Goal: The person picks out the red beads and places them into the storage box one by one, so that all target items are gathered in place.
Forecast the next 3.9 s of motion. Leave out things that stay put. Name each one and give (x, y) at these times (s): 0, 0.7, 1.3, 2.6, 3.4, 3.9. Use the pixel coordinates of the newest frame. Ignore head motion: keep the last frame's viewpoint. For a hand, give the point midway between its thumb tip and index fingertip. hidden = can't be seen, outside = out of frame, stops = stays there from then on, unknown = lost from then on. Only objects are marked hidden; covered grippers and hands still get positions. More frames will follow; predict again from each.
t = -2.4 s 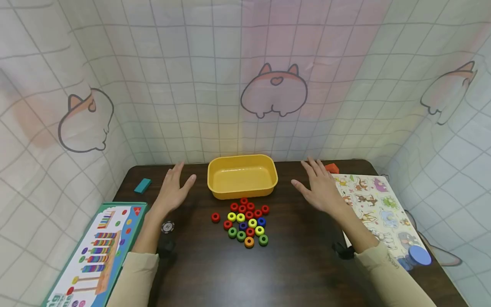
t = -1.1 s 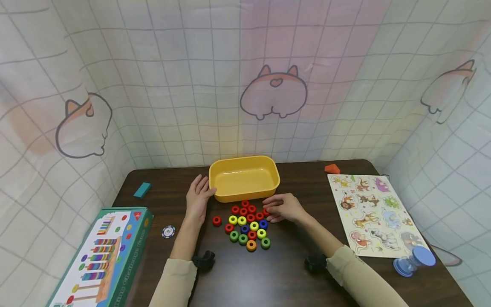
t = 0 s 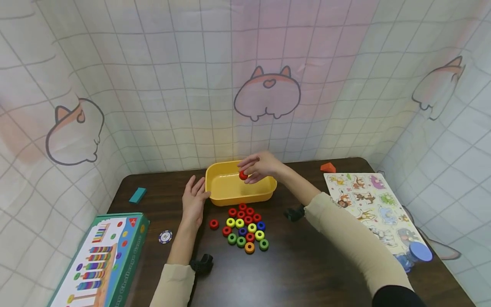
red ring bead: (243, 175) (220, 177) (218, 181) stops
red ring bead: (257, 217) (257, 217) (257, 217) (256, 218) (246, 203) (228, 179)
right hand: (242, 169) (219, 172) (222, 172) (254, 212) (245, 195) (228, 173)

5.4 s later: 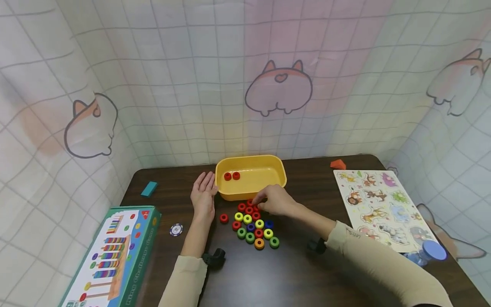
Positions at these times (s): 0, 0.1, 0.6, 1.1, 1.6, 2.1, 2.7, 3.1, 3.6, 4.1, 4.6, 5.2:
red ring bead: (255, 208) (255, 208) (259, 210) (250, 182) (247, 174) stops
red ring bead: (255, 216) (255, 216) (255, 216) (255, 216) (255, 216) (255, 216) (255, 216) (255, 222) (252, 201) (251, 171) stops
right hand: (255, 203) (255, 203) (255, 206) (247, 178) (247, 169) (248, 168) (252, 210) (251, 215) (249, 194) (250, 166) (254, 169) (244, 192)

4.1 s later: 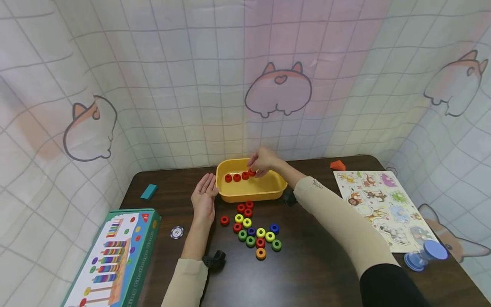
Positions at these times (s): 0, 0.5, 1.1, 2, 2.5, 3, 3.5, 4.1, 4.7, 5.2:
red ring bead: (260, 243) (260, 243) (260, 243) (261, 245) (258, 241) (256, 192) (261, 172) stops
right hand: (250, 168) (254, 170) (245, 194) (255, 236) (253, 230) (252, 185) (260, 167) (258, 170) (247, 198) (246, 209)

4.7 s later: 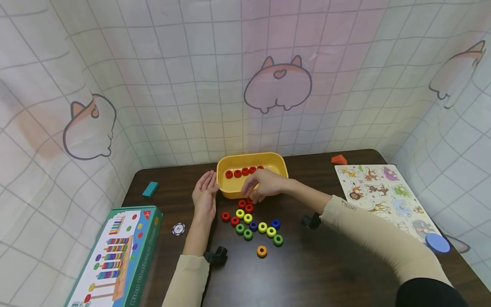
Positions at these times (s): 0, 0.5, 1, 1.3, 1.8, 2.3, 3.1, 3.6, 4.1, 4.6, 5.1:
red ring bead: (249, 208) (249, 209) (252, 215) (252, 214) (239, 179) (231, 185) stops
red ring bead: (235, 221) (235, 221) (235, 221) (235, 221) (235, 221) (235, 221) (235, 221) (235, 225) (239, 228) (238, 227) (236, 188)
right hand: (248, 195) (247, 205) (250, 209) (249, 207) (237, 173) (230, 179) (231, 210) (233, 216) (235, 219) (234, 217) (234, 181)

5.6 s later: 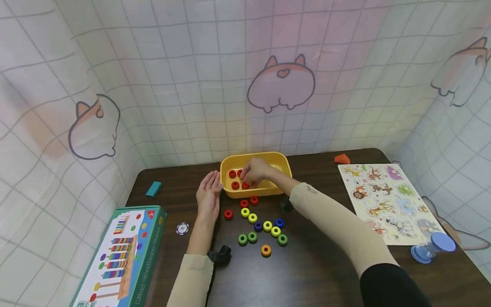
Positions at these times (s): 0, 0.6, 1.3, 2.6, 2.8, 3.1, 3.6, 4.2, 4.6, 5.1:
red ring bead: (228, 214) (228, 214) (228, 218) (255, 186) stops
red ring bead: (254, 200) (254, 200) (254, 200) (254, 200) (254, 200) (254, 200) (255, 200) (260, 218) (260, 216) (260, 180)
right hand: (244, 180) (234, 195) (227, 211) (252, 182) (252, 181) (248, 177) (250, 202) (255, 211) (256, 209) (257, 175)

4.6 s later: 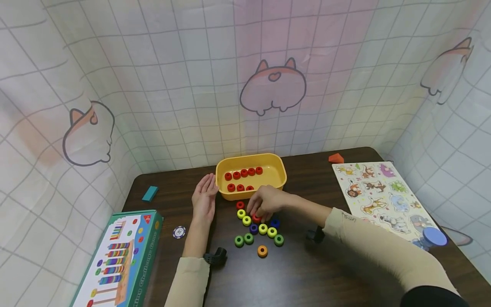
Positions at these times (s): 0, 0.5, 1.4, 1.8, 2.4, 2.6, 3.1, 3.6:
red ring bead: (256, 217) (255, 181) (257, 186) stops
red ring bead: (240, 205) (240, 205) (240, 205) (240, 205) (248, 216) (253, 220) (257, 186) (264, 181)
right hand: (252, 210) (252, 177) (251, 176) (240, 200) (242, 209) (246, 212) (251, 180) (260, 174)

